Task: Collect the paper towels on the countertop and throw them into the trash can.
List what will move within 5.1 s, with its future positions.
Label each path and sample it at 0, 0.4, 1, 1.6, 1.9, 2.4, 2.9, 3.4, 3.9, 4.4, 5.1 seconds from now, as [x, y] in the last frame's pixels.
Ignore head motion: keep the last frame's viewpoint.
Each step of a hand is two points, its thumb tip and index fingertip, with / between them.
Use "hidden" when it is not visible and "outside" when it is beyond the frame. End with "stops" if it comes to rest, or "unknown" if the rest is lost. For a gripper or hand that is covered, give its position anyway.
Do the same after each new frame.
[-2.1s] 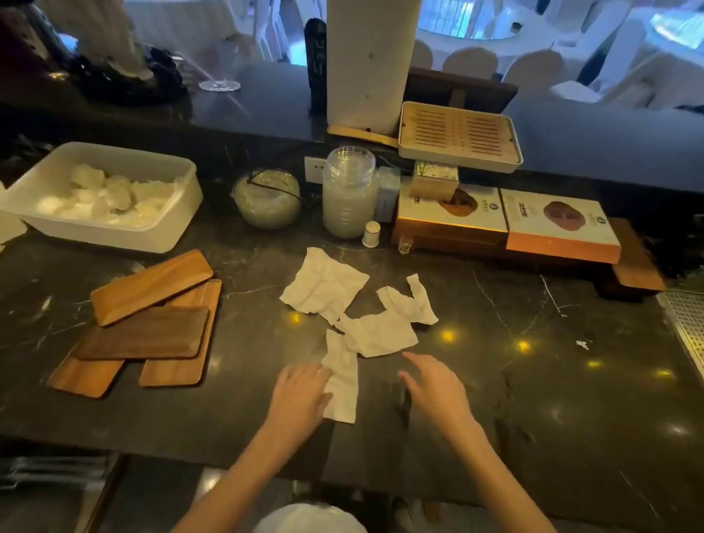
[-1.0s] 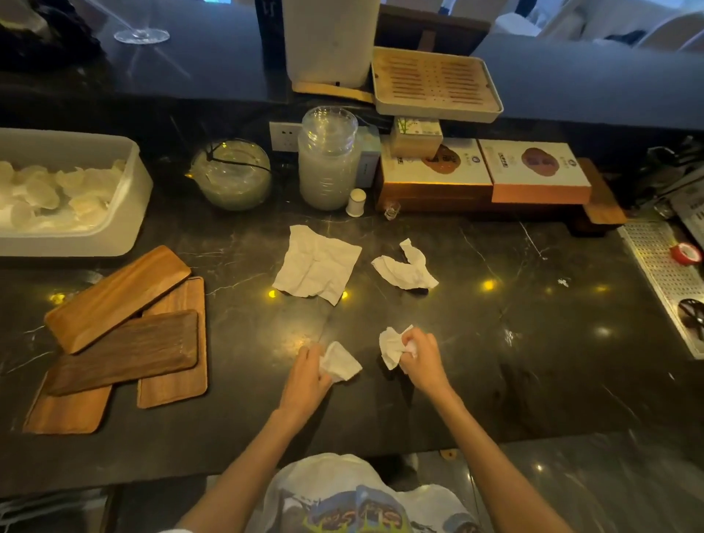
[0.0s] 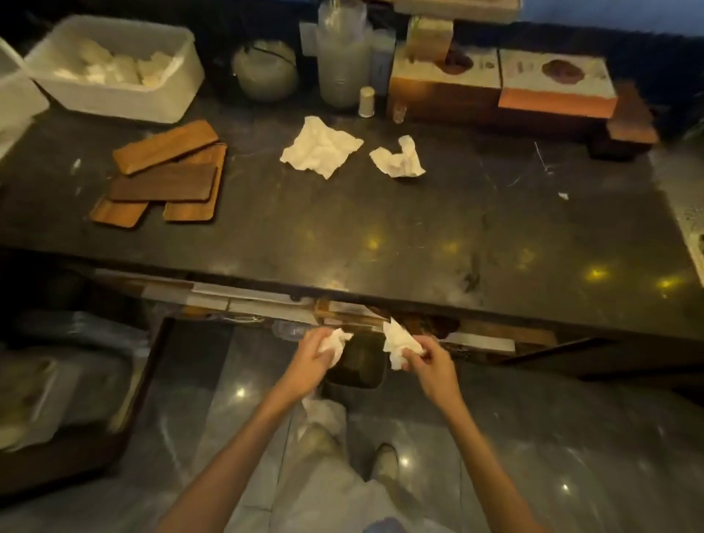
long white paper towel: [334, 344] [326, 369] [336, 359] [345, 359] stops
white paper towel: [399, 343] [383, 382] [364, 372] [361, 366] [357, 374] stops
left hand: [329, 353]/[334, 336] [323, 365]/[328, 356] [337, 361]/[340, 355] [345, 366]/[348, 350] [347, 373]/[349, 349] [333, 370]/[328, 339] [283, 396]/[282, 348] [294, 333]/[293, 294] [318, 209]/[308, 183] [317, 147]/[317, 133] [325, 160]/[326, 143]
right hand: [405, 353]/[404, 342] [391, 389]/[388, 378] [367, 373]/[373, 371] [356, 378]/[358, 364] [353, 380]/[363, 357] [364, 384]/[380, 355] [352, 413]/[379, 372] [389, 350]/[412, 314] [427, 210]/[435, 191] [387, 143]/[390, 133] [389, 158]/[387, 154]

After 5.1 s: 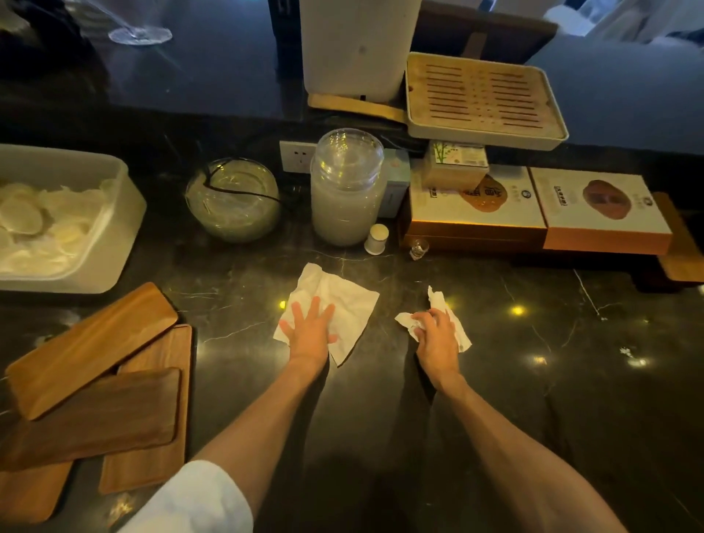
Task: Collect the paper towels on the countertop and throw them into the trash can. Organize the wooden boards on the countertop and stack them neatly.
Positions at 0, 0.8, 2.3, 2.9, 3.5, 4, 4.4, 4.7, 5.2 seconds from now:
large square white paper towel: [330, 310] [324, 464] outside [348, 507] [356, 488] stops
crumpled white paper towel: [436, 321] [455, 476] outside [393, 531] [374, 513] stops
left hand: [333, 332]/[331, 302] [310, 501]/[321, 480] outside [348, 531]/[350, 509] [362, 519]/[365, 492] outside/[357, 531] outside outside outside
right hand: [420, 327]/[415, 318] [467, 512]/[458, 503] outside outside/[393, 531] [374, 531]/[380, 497] outside outside outside outside

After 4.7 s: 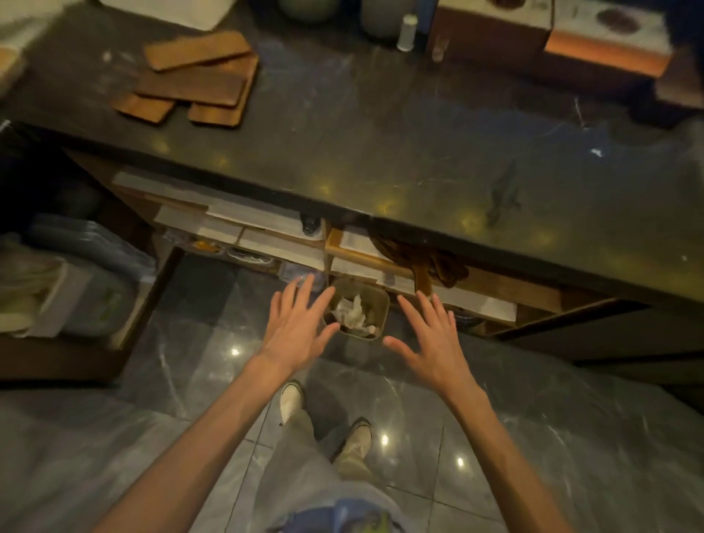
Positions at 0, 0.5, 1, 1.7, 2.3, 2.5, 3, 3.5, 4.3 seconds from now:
light brown wooden board: [198, 51] [198, 51] [198, 51] [198, 51] [198, 51] [198, 51] [196, 49] [186, 12] [338, 118]
left hand: [337, 320]/[331, 283] [295, 330]/[290, 287] [188, 254]/[183, 214] [151, 145]/[139, 119] [127, 35]/[120, 22] [140, 33]/[131, 20] [147, 43]/[147, 50] [133, 1]/[131, 7] [284, 109]/[285, 101]
right hand: [388, 336]/[402, 294] [401, 326]/[420, 277] [272, 264]/[297, 220] [234, 126]/[251, 99] [209, 24]/[220, 10] [213, 20]/[221, 10] [235, 34]/[245, 40] [232, 11]/[241, 7] [387, 119]/[402, 115]

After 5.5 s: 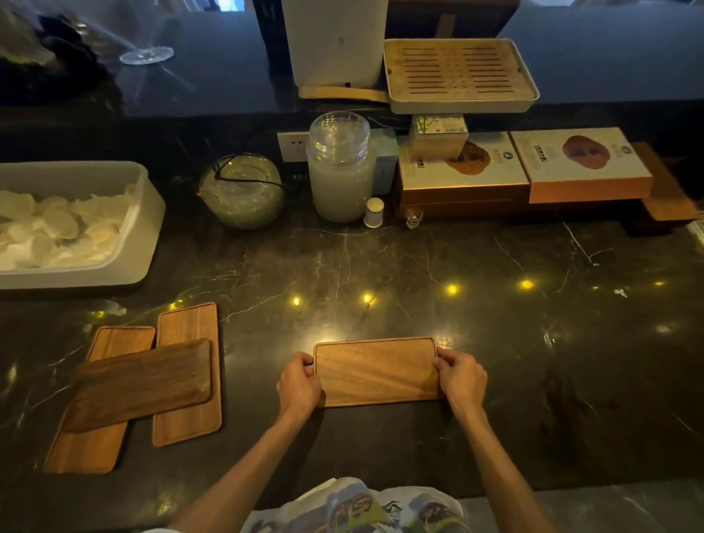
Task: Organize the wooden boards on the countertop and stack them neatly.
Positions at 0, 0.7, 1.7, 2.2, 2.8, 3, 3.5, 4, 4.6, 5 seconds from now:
dark brown wooden board: [140, 385] [140, 385] [147, 382] [169, 362] [362, 405] [372, 371] [375, 397] [376, 371] stops
left hand: [317, 377]/[316, 364] [326, 388]/[314, 355] [72, 397]/[68, 391] [52, 385]/[58, 366] [277, 399]/[291, 395] [287, 353]/[301, 372] [308, 399]/[300, 376] [306, 379]/[310, 361] [312, 378]/[313, 360] [311, 377]/[316, 358]
right hand: [435, 359]/[437, 349] [418, 378]/[430, 350] [183, 361]/[187, 354] [235, 339]/[248, 318] [427, 406]/[428, 390] [446, 383]/[446, 371] [447, 402]/[452, 373] [440, 365]/[441, 350] stops

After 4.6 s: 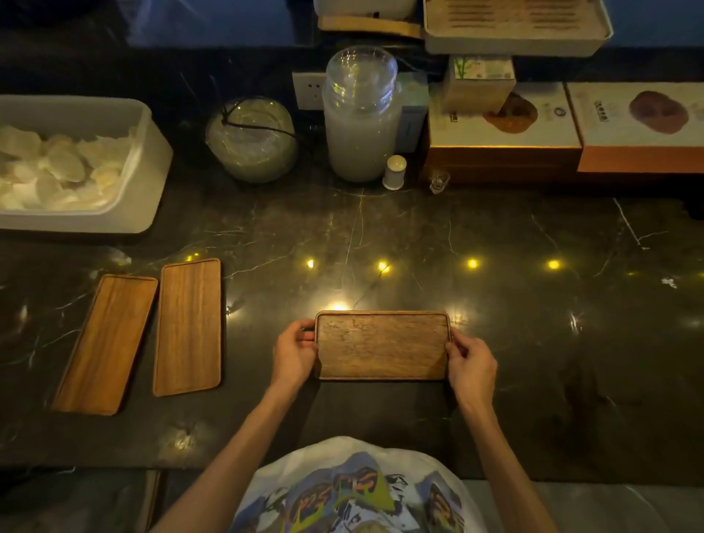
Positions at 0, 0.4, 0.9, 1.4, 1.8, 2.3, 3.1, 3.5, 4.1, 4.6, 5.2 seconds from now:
brown wooden board: [188, 326] [188, 326] [188, 326] [188, 326] [188, 326] [181, 334] [315, 321] [372, 344] [387, 344] stops
left hand: [314, 345]/[316, 327] [313, 344]/[319, 325] [322, 333]/[328, 322] [249, 311]/[265, 320] [126, 359]/[137, 362] [168, 379]/[154, 397] [242, 346]/[233, 328] [296, 343]/[297, 328] [321, 344]/[321, 324] stops
right hand: [450, 344]/[454, 328] [450, 343]/[456, 327] [457, 335]/[438, 342] [433, 314]/[447, 301] [236, 272]/[236, 259] [178, 282]/[184, 257] [380, 306]/[381, 291] [442, 347]/[444, 332] [452, 352]/[455, 332] [443, 350]/[445, 328] [453, 337]/[452, 327]

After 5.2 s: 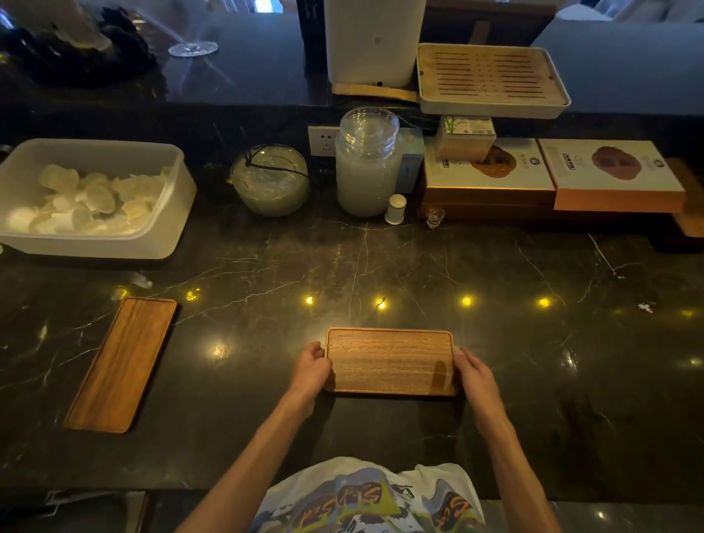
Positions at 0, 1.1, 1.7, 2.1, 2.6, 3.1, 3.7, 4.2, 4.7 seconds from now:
reddish brown wooden board: [121, 364] [121, 364] [121, 364] [120, 360] [156, 363] [352, 351] [394, 361] stops
left hand: [334, 361]/[328, 342] [337, 343]/[330, 318] [267, 331]/[267, 313] [103, 412]/[73, 414] [104, 423]/[92, 418] [288, 364]/[282, 346] [338, 348]/[339, 335] [335, 352]/[332, 336] [338, 359]/[342, 343]
right hand: [454, 353]/[452, 346] [438, 368]/[452, 341] [393, 343]/[408, 315] [175, 333]/[180, 317] [176, 313]/[178, 303] [415, 346]/[411, 330] [461, 372]/[457, 355] [453, 374]/[450, 354] [455, 355]/[453, 345]

